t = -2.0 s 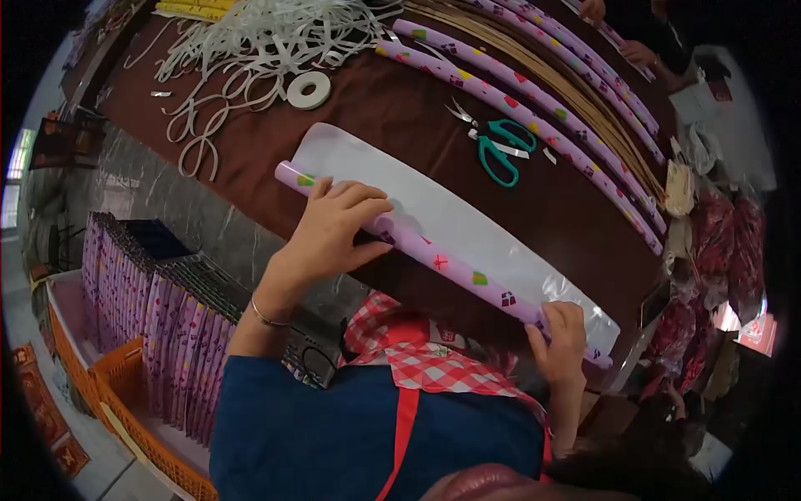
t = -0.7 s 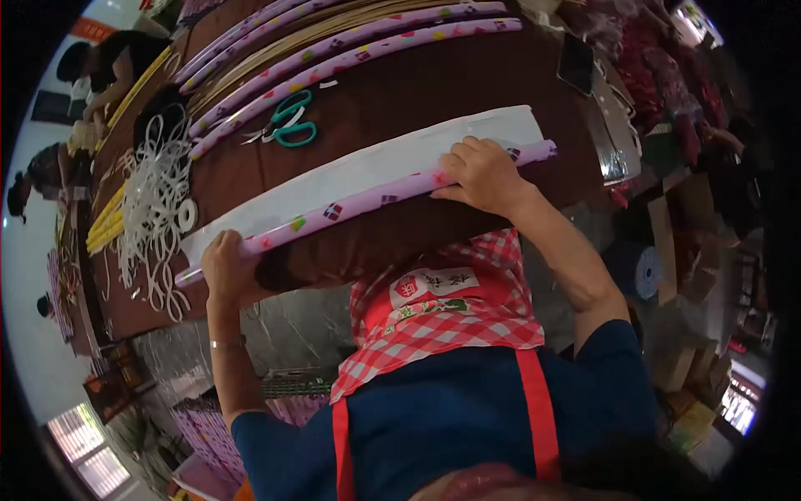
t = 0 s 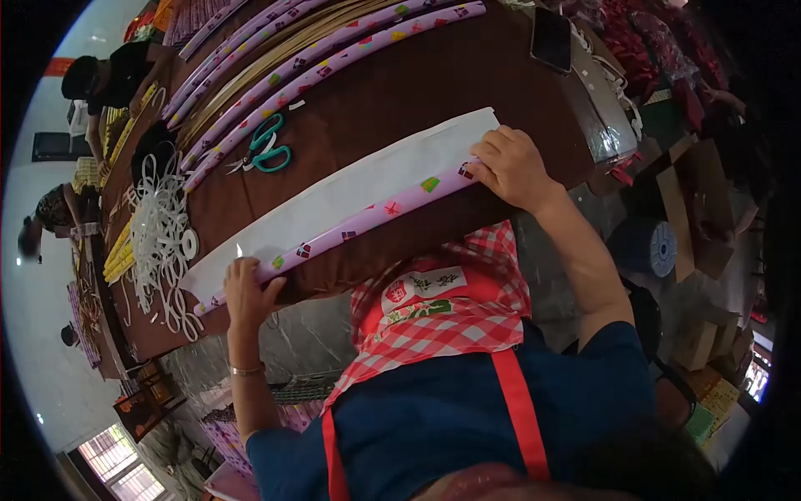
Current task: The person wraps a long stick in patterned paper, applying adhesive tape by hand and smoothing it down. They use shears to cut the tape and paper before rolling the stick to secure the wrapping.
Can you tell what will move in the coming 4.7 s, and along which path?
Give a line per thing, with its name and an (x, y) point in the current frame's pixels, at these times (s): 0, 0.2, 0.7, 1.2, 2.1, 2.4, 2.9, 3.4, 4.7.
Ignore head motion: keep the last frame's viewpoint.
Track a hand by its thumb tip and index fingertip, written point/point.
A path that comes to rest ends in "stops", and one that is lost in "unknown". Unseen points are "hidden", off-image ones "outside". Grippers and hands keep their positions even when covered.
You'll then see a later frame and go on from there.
purple patterned wrapping paper roll: (350, 215) (356, 207) (345, 211) (354, 201) (355, 198) (355, 198) (353, 199) (351, 198) (354, 204)
left hand: (279, 281)/(258, 266) (366, 234)/(354, 211) (458, 183)/(444, 150) (493, 111)/(490, 106) (487, 102)/(486, 100) (488, 107)/(485, 105) (493, 104)/(489, 104) (487, 99)/(486, 99) (188, 280)/(186, 282)
right hand: (466, 171)/(480, 160) (466, 171)/(480, 160) (481, 163)/(492, 151) (492, 160)/(502, 148) (492, 161)/(500, 147) (490, 160)/(501, 147) (490, 159)/(502, 149) (490, 158)/(502, 149) (494, 145)/(498, 144)

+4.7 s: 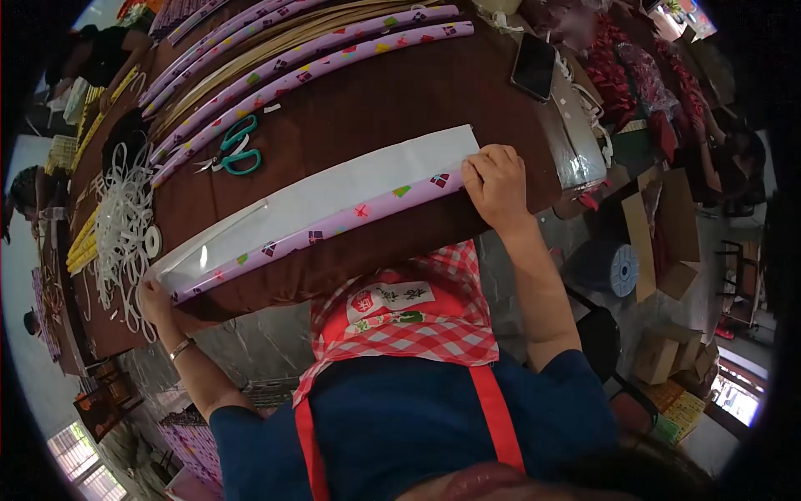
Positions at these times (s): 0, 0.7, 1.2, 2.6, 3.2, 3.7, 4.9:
clear tape backing strip: (213, 238) (244, 235) stops
left hand: (149, 278)/(147, 281) (395, 219)/(393, 199) (394, 220)/(392, 199) (395, 217)/(391, 198) (393, 217)/(391, 197) (395, 217)/(391, 198) (463, 122)/(456, 125)
right hand: (465, 167)/(469, 165) (468, 168)/(478, 147) (465, 162)/(473, 138) (481, 123)/(487, 123) (473, 122)/(472, 119) (486, 124)/(491, 122) (451, 177)/(461, 175)

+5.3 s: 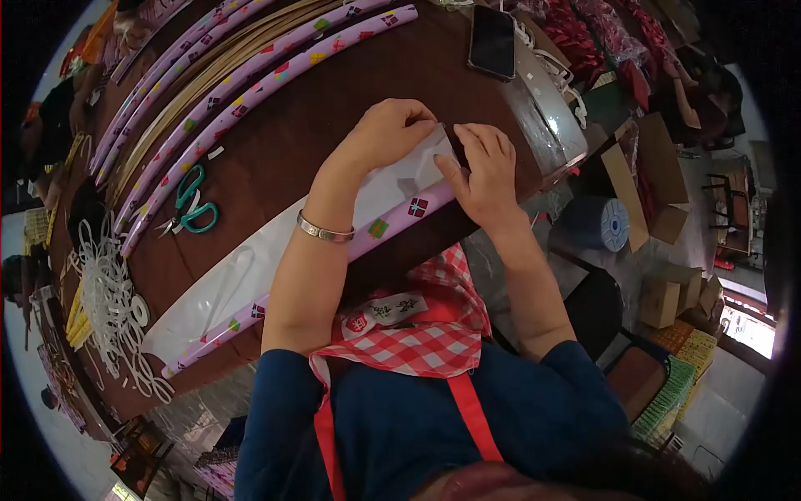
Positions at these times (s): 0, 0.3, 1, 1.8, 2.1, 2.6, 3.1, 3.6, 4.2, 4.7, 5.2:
purple patterned wrapping paper roll: (293, 261) (295, 262) (297, 261) (296, 262) (297, 261) (310, 250) (328, 245) (300, 262) stops
teal-handled shears: (189, 207) (189, 207) (189, 207) (189, 207) (189, 207) (189, 207) (189, 207) (189, 207) (191, 166) (427, 134) (427, 199)
left hand: (428, 126)/(428, 126) (430, 126)/(428, 124) (433, 126)/(429, 127) (436, 124)/(432, 123) (433, 125)/(435, 123) (379, 94)/(385, 83) (335, 162)/(333, 150) (356, 161)/(346, 140) (329, 142)/(326, 136) (328, 145)/(334, 140) (348, 152)/(351, 141)
right hand: (439, 160)/(458, 130) (434, 157)/(451, 126) (431, 171)/(449, 126) (433, 171)/(456, 125) (437, 176)/(459, 132) (437, 173)/(460, 135) (435, 171)/(458, 129) (207, 192)/(199, 188) (213, 143)/(201, 136) (435, 159)/(451, 99) (439, 224)/(447, 182)

